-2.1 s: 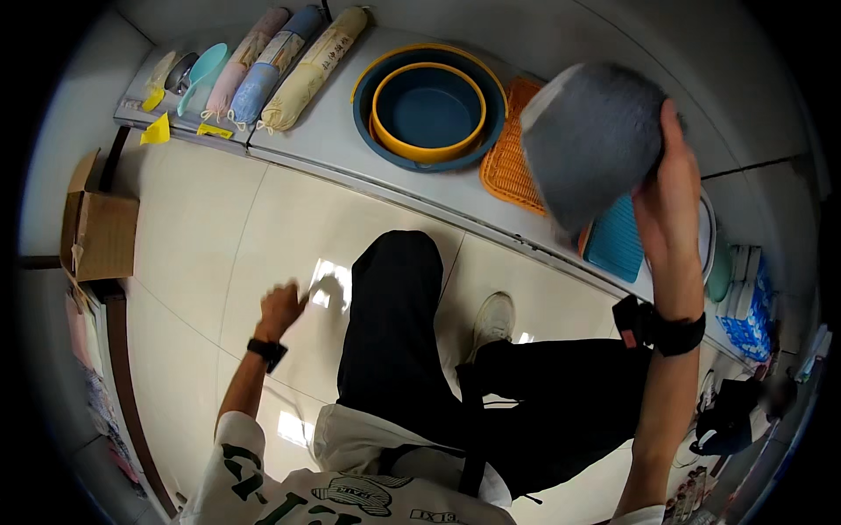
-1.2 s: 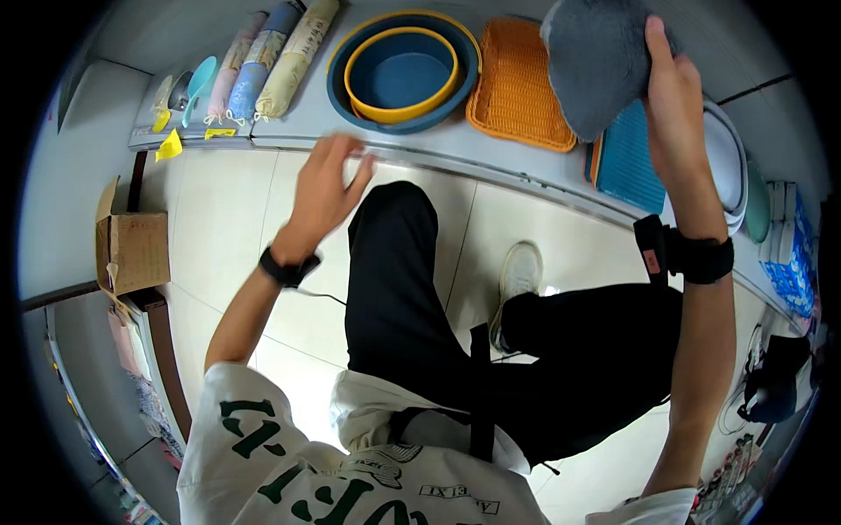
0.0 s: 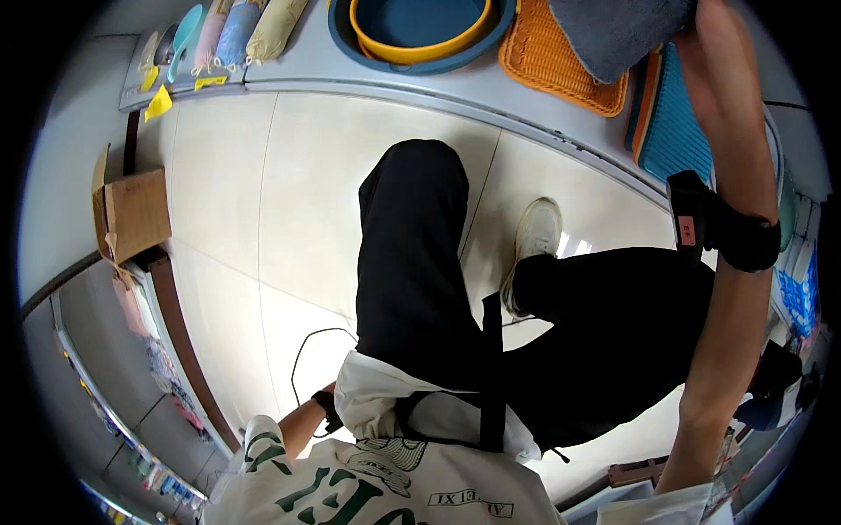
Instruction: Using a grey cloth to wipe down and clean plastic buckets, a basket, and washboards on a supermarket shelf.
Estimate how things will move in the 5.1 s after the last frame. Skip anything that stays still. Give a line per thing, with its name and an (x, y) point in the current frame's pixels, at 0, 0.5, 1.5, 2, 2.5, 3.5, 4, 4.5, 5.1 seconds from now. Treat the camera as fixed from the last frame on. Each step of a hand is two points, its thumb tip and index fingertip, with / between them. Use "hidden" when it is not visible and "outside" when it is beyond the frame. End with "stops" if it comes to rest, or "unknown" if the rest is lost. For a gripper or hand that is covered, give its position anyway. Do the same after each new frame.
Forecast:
grey fluffy cloth: (615, 29) (658, 41) hidden outside (516, 16) (574, 117) (402, 97) outside outside
blue and yellow plastic bucket: (420, 24) (420, 24) (453, 1) (407, 99) outside (409, 75) (402, 36) (457, 125) (470, 99)
left hand: (375, 392)/(369, 394) (322, 320)/(311, 326) (470, 63)/(433, 14) (436, 189)/(404, 68) (462, 187)/(445, 112) (293, 127)/(339, 84) (479, 170)/(461, 135) (366, 184)/(373, 116) (341, 141)/(402, 93)

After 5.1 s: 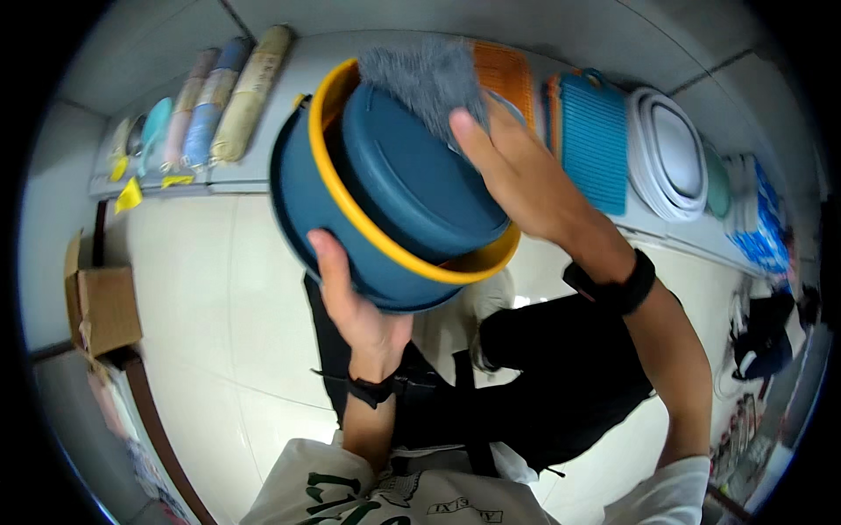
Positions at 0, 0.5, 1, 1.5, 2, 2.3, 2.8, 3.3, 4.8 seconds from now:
grey fluffy cloth: (427, 81) (388, 68) (385, 148) (467, 69) (521, 226) hidden hidden hidden (436, 63)
blue and yellow plastic bucket: (394, 186) (376, 191) (305, 182) (397, 158) (390, 161) (381, 157) (376, 175) (382, 174) (378, 193)
left hand: (306, 234)/(341, 192) (262, 241)/(305, 190) (257, 232)/(273, 200) (419, 261)/(383, 200) (445, 255)/(434, 220) (463, 245)/(434, 227) (453, 247)/(442, 244) (452, 256)/(437, 245) (447, 263)/(451, 229)
right hand: (458, 114)/(446, 121) (429, 83)/(414, 64) (395, 177)/(425, 204) (469, 55)/(448, 105) (505, 98)/(490, 118) (484, 107)/(475, 120) (479, 135)/(471, 101) (494, 97)/(482, 114) (444, 162)/(454, 75)

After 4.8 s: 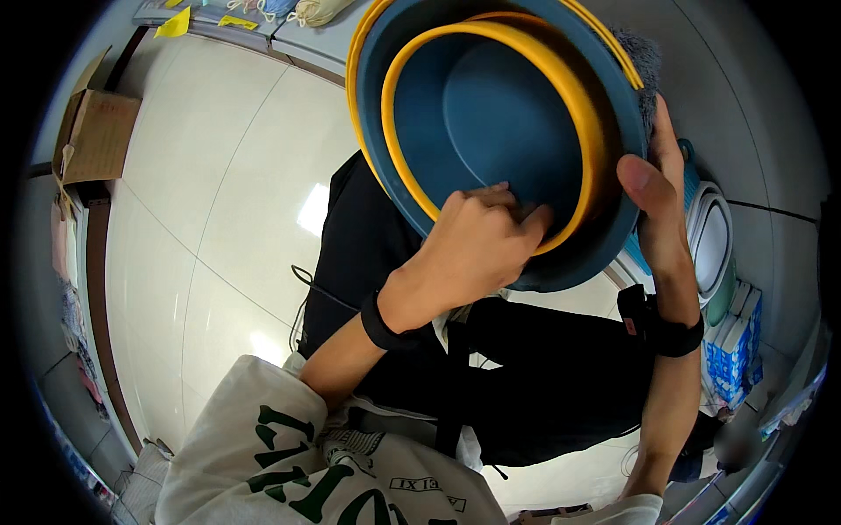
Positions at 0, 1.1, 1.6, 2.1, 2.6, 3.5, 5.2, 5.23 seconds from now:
grey fluffy cloth: (640, 68) hidden (681, 114) (562, 79) (601, 78) (452, 119) (569, 128) (567, 128)
blue and yellow plastic bucket: (497, 134) (581, 110) (531, 100) (443, 74) (487, 90) (579, 114) (528, 112) (535, 112)
left hand: (513, 236)/(534, 207) (436, 118)/(466, 100) (398, 131)/(427, 116) (354, 134)/(373, 122) (388, 155)/(404, 147) (355, 155)/(441, 103) (451, 161)/(420, 87) (466, 171)/(422, 84)
right hand: (626, 156)/(623, 82) (740, 142)/(689, 122) (684, 117)/(657, 119) (573, 148)/(583, 95) (607, 127)/(625, 88) (470, 211)/(450, 157) (589, 162)/(588, 139) (585, 164)/(586, 140)

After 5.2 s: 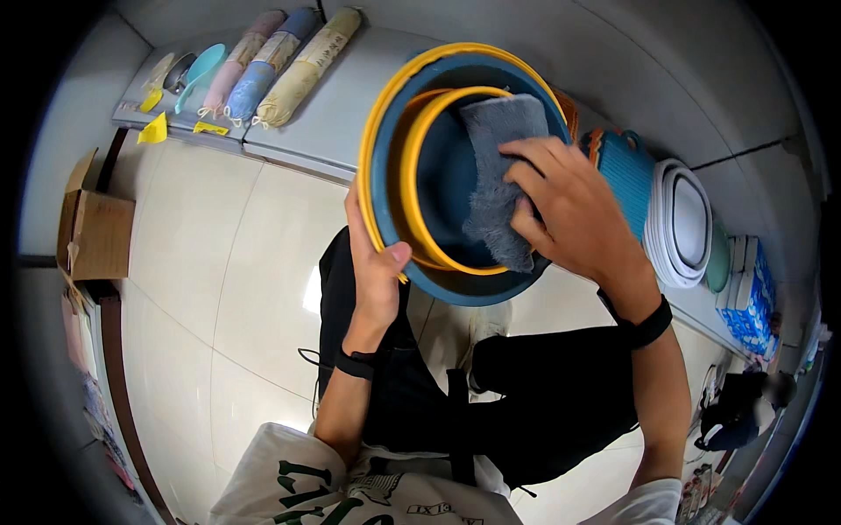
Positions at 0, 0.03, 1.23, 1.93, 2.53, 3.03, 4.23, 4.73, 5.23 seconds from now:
grey fluffy cloth: (499, 177) (499, 177) (490, 218) (468, 208) (505, 241) (480, 262) (478, 161) (450, 229) (451, 244)
blue and yellow plastic bucket: (463, 175) (466, 174) (503, 197) (466, 198) (485, 245) (486, 256) (465, 209) (479, 225) (481, 236)
left hand: (403, 235)/(375, 174) (415, 241)/(375, 172) (345, 253)/(396, 216) (353, 219)/(397, 194) (473, 264)/(428, 184) (436, 256)/(428, 195) (353, 242)/(384, 216) (381, 250)/(402, 206) (381, 239)/(405, 211)
right hand: (523, 201)/(519, 181) (521, 204)/(518, 182) (535, 152)/(505, 152) (501, 255)/(464, 232) (478, 289)/(460, 271) (465, 293)/(452, 235) (512, 176)/(512, 131) (469, 251)/(455, 186) (472, 273)/(441, 233)

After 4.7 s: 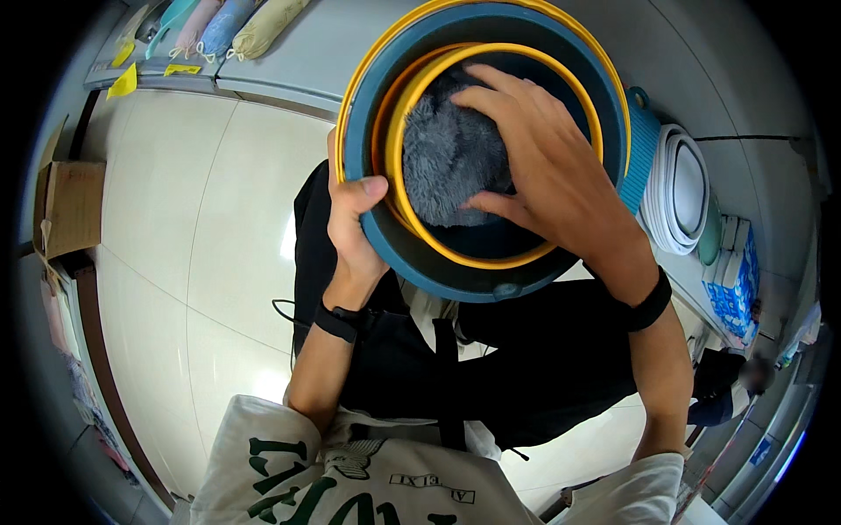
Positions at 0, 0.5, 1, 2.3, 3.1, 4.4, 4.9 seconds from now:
grey fluffy cloth: (449, 151) (445, 173) (452, 126) (492, 155) (478, 111) (495, 109) (477, 216)
blue and yellow plastic bucket: (482, 151) (480, 164) (475, 160) (454, 151) (446, 139) (460, 145) (488, 155)
left hand: (365, 176)/(389, 128) (364, 164)/(392, 135) (369, 163)/(388, 128) (346, 160)/(364, 137) (312, 166)/(342, 140) (403, 179)/(364, 100) (434, 195)/(380, 103)
right hand: (469, 180)/(460, 99) (467, 208)/(435, 159) (481, 146)/(462, 110) (514, 145)/(507, 114) (506, 118)/(507, 89) (521, 130)/(508, 93) (466, 207)/(477, 168)

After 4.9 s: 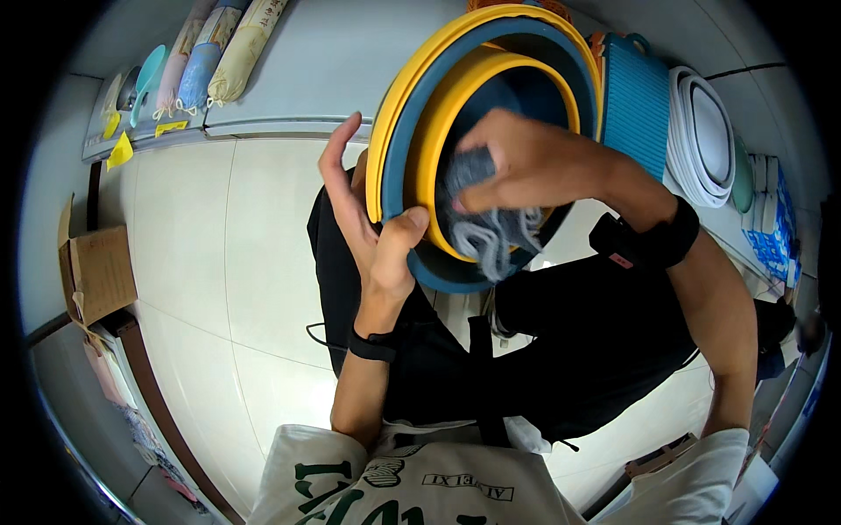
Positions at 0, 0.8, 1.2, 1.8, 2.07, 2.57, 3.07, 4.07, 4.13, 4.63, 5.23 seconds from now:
grey fluffy cloth: (486, 210) (501, 230) (535, 27) (572, 207) (583, 254) (643, 99) (649, 57) (520, 53) (518, 63) (493, 97) (515, 54)
blue and yellow plastic bucket: (484, 142) (487, 147) (326, 60) (328, 30) (355, 13) (370, 15) stops
orange woven basket: (541, 5) (541, 5) (541, 5) (541, 5) (541, 5) (541, 5) (536, 52) (506, 58) (503, 64) (498, 73) (502, 88)
left hand: (423, 207)/(350, 117) (418, 196)/(351, 116) (235, 126)/(258, 106) (286, 61)/(302, 68) (308, 34)/(327, 41) (495, 115)/(491, 83) (468, 106)/(473, 96) (488, 109)/(451, 140) (484, 104)/(452, 142) (453, 96)/(432, 87) (446, 104)/(439, 100)
right hand: (470, 204)/(478, 157) (497, 216)/(486, 179) (542, 31)/outside (594, 198)/(577, 158) (601, 214)/(594, 212) (662, 93)/(676, 60) (666, 60)/(684, 38) (537, 43)/(510, 15) (536, 56)/(508, 31) (503, 110)/(491, 74) (516, 60)/(504, 32)

